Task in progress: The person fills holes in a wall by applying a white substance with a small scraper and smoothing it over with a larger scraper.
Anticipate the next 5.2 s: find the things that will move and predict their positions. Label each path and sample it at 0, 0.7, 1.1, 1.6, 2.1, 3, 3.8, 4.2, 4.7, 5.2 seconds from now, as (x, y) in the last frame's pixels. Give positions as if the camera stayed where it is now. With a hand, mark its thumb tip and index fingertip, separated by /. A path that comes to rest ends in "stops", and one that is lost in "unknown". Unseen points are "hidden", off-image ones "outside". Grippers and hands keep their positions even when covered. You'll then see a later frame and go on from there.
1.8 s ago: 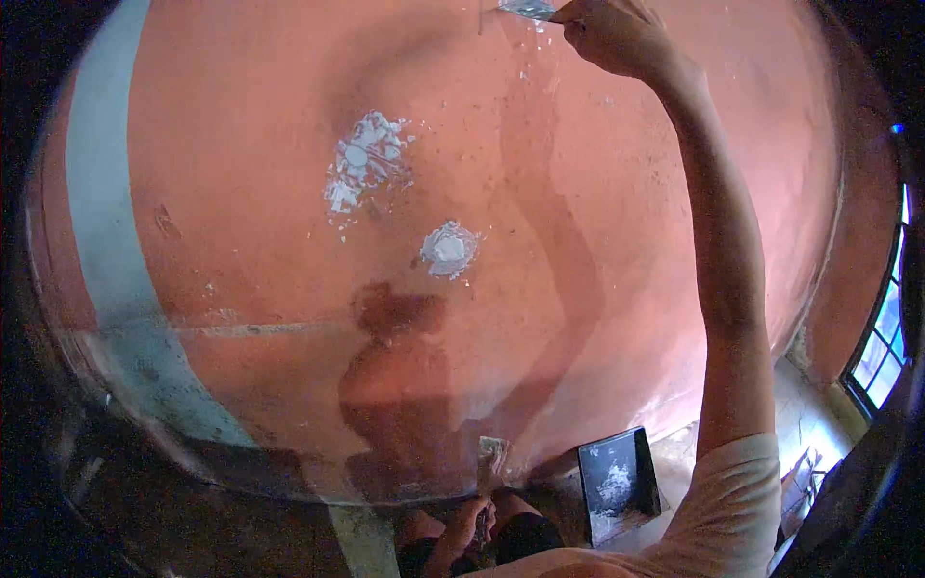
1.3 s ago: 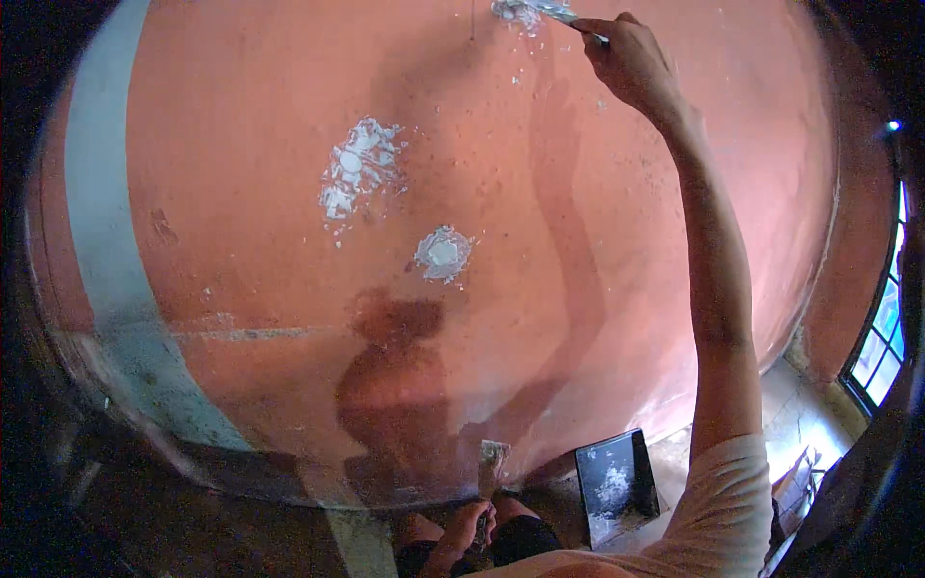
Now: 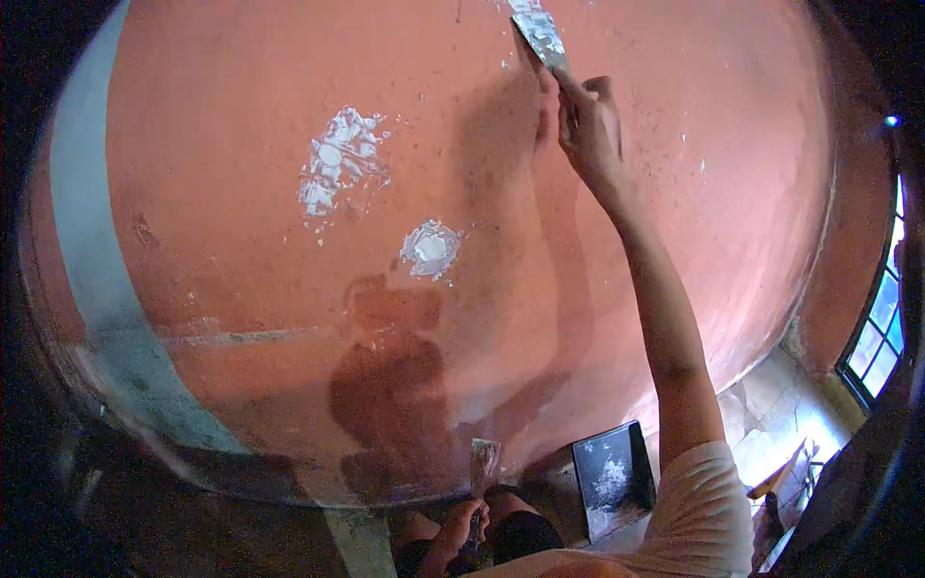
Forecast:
metal scraper coated with white filler: (552, 59) (570, 44) (551, 23) (565, 16) outside (566, 26) (558, 84) (560, 49) (557, 36) (565, 61)
right hand: (570, 95)/(558, 64) (596, 56)/(580, 43) (580, 44)/(568, 30) (592, 41)/(580, 24) (590, 17)/(578, 1) (582, 56)/(572, 42) (579, 113)/(567, 88) (569, 79)/(560, 60) (572, 68)/(563, 48) (580, 96)/(571, 76)

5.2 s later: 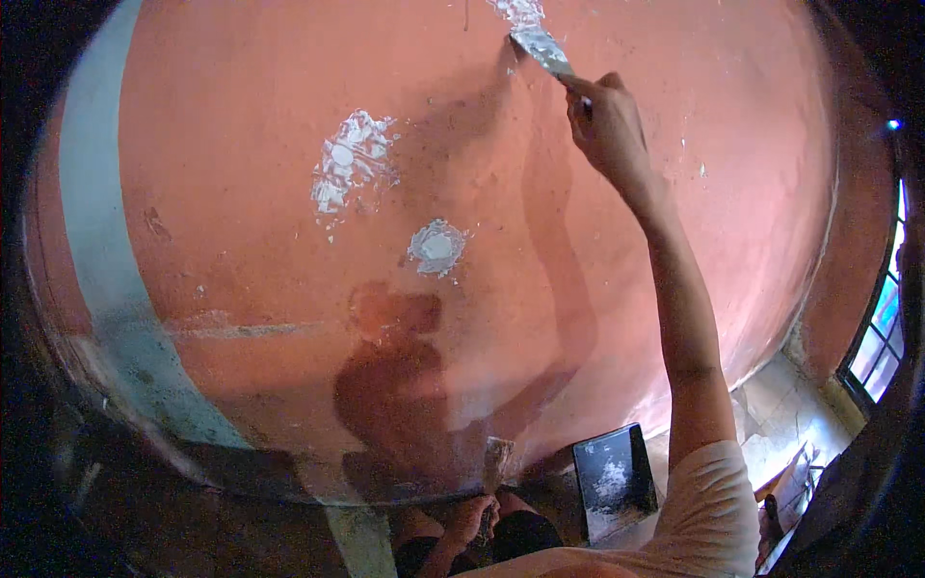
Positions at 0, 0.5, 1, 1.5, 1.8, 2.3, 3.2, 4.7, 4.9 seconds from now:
metal scraper coated with white filler: (558, 66) (563, 64) (557, 26) (547, 47) (532, 2) outside (562, 24) (552, 54) (566, 39)
right hand: (573, 100)/(564, 81) (578, 99)/(570, 78) (572, 50)/(565, 31) (567, 60)/(554, 44) (555, 24)/(540, 9) (584, 19)/(567, 4) (584, 49)/(577, 33) (571, 75)/(561, 57) (587, 64)/(580, 45)

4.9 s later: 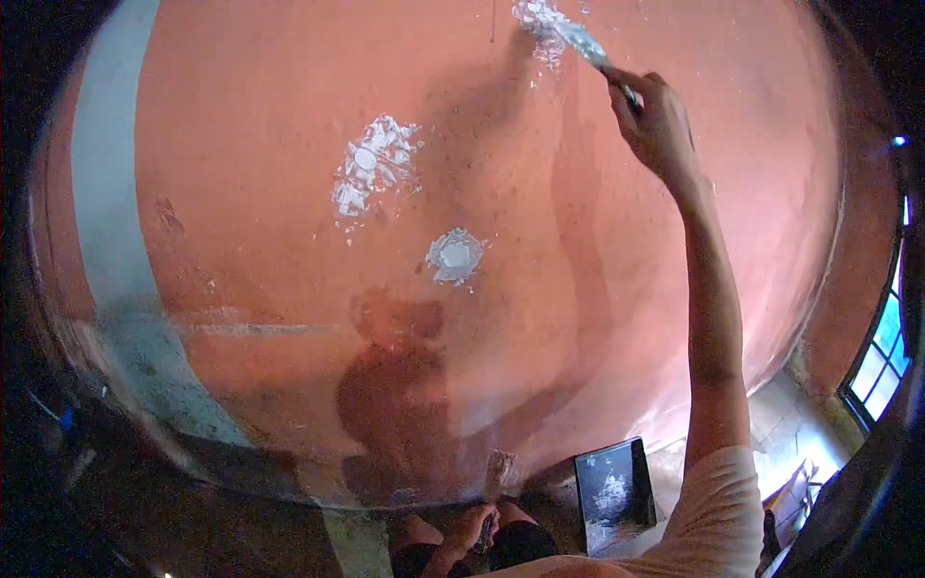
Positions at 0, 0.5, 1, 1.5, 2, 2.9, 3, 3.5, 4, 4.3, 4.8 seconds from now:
metal scraper coated with white filler: (596, 56) (608, 73) (593, 37) (638, 45) (626, 40) (628, 42) (618, 42) (640, 9) outside (647, 10) (619, 5)
right hand: (615, 82)/(609, 63) (630, 91)/(619, 73) (615, 58)/(604, 42) (655, 78)/(647, 62) (635, 60)/(629, 48) (639, 61)/(627, 50) (635, 60)/(623, 50) (610, 15)/(614, 17) (589, 11)/(594, 3) (605, 14)/(602, 17) (588, 11)/(588, 10)

